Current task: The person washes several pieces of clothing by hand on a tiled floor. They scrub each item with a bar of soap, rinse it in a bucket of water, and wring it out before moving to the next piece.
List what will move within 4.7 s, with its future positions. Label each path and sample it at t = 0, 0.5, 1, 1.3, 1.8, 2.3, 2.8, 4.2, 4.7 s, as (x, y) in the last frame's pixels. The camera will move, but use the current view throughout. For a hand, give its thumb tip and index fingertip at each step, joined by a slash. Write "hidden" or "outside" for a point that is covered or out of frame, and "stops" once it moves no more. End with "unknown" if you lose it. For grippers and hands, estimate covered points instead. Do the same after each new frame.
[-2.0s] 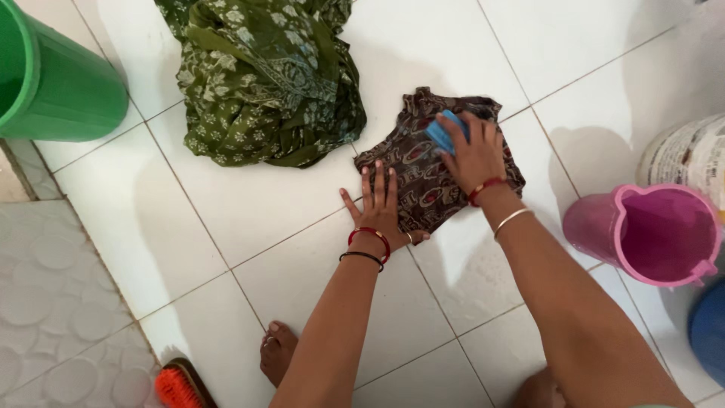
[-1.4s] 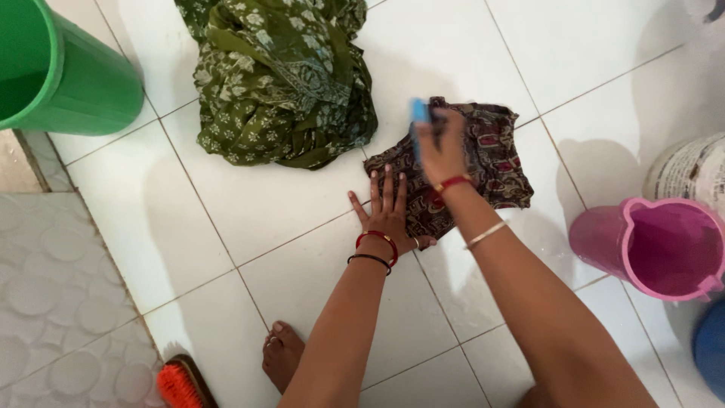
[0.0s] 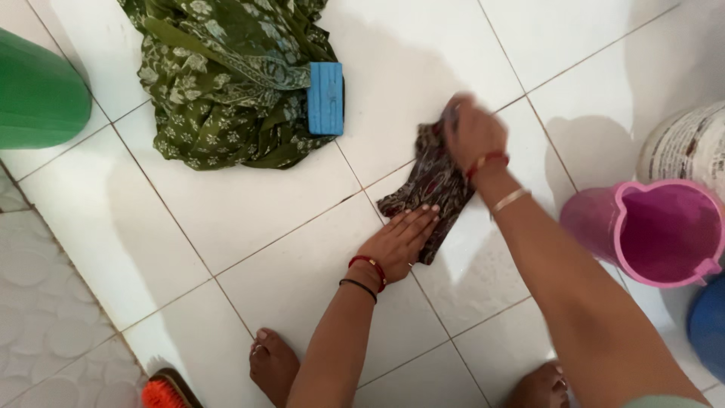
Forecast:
small brown patterned cloth: (434, 187) (434, 206) (434, 205) (437, 214) (434, 215) (433, 205) (441, 194) (426, 124) (412, 190)
left hand: (412, 247)/(433, 217) (413, 251)/(429, 227) (418, 248)/(430, 228) (421, 250)/(430, 230) (420, 249)/(428, 227) (418, 248)/(429, 226) (421, 247)/(431, 223) (436, 172)/(407, 122) (442, 214)/(396, 158)
right hand: (450, 108)/(463, 110) (423, 154)/(428, 158) (424, 150)/(422, 149) (401, 176)/(398, 179) (424, 185)/(416, 181) (433, 172)/(425, 169) (457, 133)/(452, 130) (444, 116)/(493, 80) (421, 171)/(430, 175)

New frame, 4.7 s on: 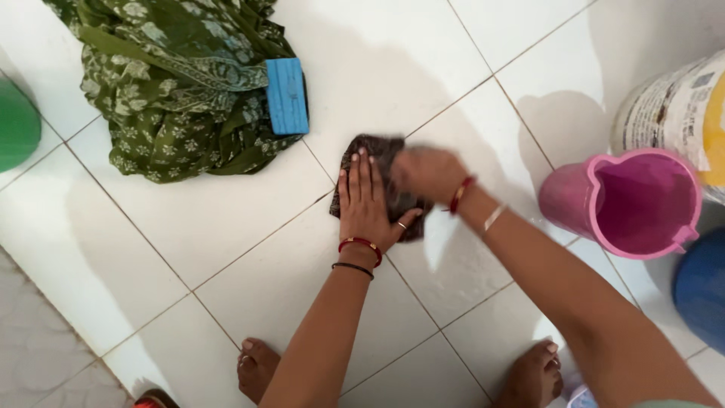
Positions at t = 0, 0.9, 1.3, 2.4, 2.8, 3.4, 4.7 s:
small brown patterned cloth: (387, 187) (392, 176) (392, 177) (389, 147) (453, 116) outside (564, 325)
left hand: (419, 209)/(368, 157) (421, 208)/(377, 154) (419, 209)/(377, 161) (390, 176)/(385, 140) (411, 42)/(408, 51) unknown
right hand: (395, 168)/(405, 171) (380, 146)/(388, 139) (378, 150)/(380, 150) (415, 179)/(392, 149) (515, 102)/(532, 29) unknown

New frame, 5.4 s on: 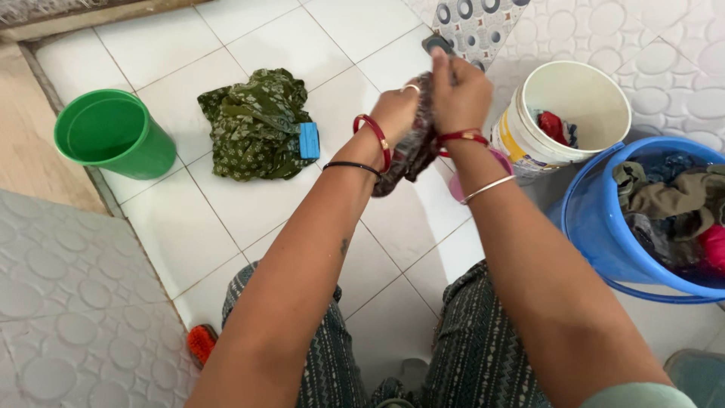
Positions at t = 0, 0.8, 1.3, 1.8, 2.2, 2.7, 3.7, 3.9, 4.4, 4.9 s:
small brown patterned cloth: (413, 142) (407, 118) (381, 107) (419, 144) (420, 143) (404, 164) (393, 105) (397, 111) (392, 142) (393, 133)
left hand: (417, 82)/(428, 104) (399, 65)/(397, 84) (358, 54)/(355, 74) (408, 71)/(423, 105) (413, 77)/(424, 106) (411, 85)/(425, 106) (379, 57)/(368, 75) (376, 53)/(369, 73) (381, 59)/(383, 82) (364, 60)/(388, 87)
right hand: (436, 49)/(438, 82) (426, 60)/(419, 91) (426, 99)/(426, 99) (423, 48)/(426, 72) (428, 45)/(427, 66) (392, 67)/(398, 91) (435, 101)/(431, 86) (439, 93)/(434, 81) (387, 85)/(386, 88) (367, 99)/(381, 113)

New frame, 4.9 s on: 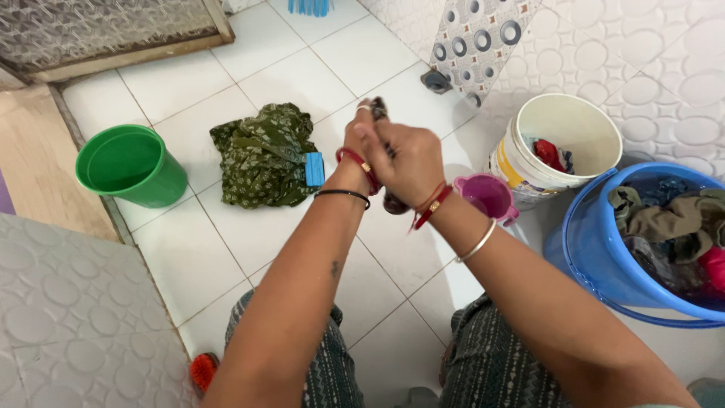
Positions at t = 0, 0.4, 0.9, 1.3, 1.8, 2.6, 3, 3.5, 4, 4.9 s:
small brown patterned cloth: (391, 164) (394, 188) (421, 181) (400, 139) (409, 186) (436, 162) (407, 150) (381, 136) (413, 157) (388, 189)
left hand: (364, 97)/(386, 120) (380, 98)/(400, 121) (450, 147)/(450, 148) (384, 98)/(387, 100) (409, 114)/(414, 126) (398, 99)/(415, 115) (385, 89)/(398, 99) (343, 73)/(337, 97) (399, 115)/(397, 128) (385, 112)/(409, 120)
right hand: (366, 136)/(380, 147) (376, 122)/(376, 125) (447, 71)/(435, 102) (432, 99)/(405, 136) (380, 95)/(399, 114) (364, 127)/(388, 147) (437, 84)/(421, 126) (415, 128)/(410, 115) (416, 138)/(402, 119) (371, 128)/(386, 147)

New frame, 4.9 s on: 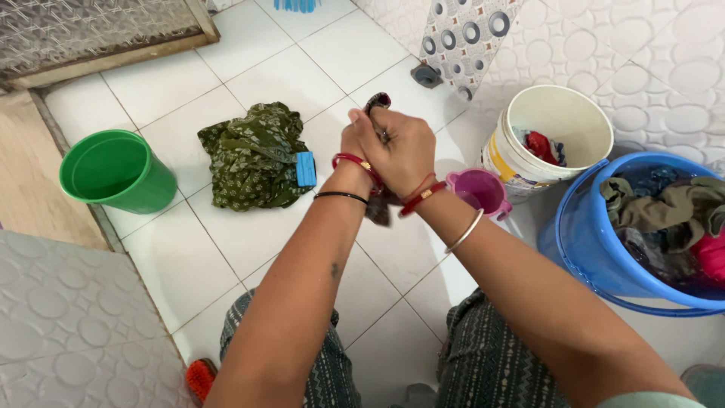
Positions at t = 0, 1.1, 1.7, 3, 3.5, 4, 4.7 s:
small brown patterned cloth: (379, 181) (374, 130) (398, 118) (387, 132) (382, 166) (378, 161) (414, 162)
left hand: (375, 104)/(399, 112) (339, 77)/(340, 85) (367, 94)/(334, 96) (366, 74)/(366, 110) (354, 85)/(375, 106) (364, 88)/(378, 110) (403, 105)/(413, 127)
right hand: (360, 119)/(376, 138) (412, 134)/(412, 127) (435, 104)/(414, 76) (410, 120)/(408, 122) (369, 124)/(378, 131) (361, 121)/(375, 139) (418, 82)/(420, 104)

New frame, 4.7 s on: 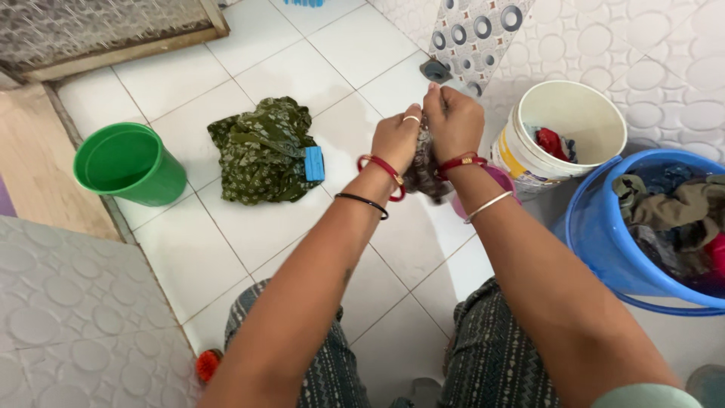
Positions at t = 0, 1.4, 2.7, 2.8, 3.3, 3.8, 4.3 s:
small brown patterned cloth: (425, 164) (405, 128) (405, 121) (399, 139) (396, 136) (423, 126) (414, 139)
left hand: (415, 106)/(424, 128) (382, 106)/(367, 90) (351, 98)/(373, 107) (355, 96)/(377, 107) (374, 91)/(393, 105) (422, 114)/(426, 99) (432, 152)/(417, 127)
right hand: (431, 83)/(432, 105) (418, 125)/(421, 117) (435, 70)/(428, 71) (388, 102)/(402, 105) (380, 120)/(398, 136) (458, 71)/(397, 94) (409, 99)/(397, 113)

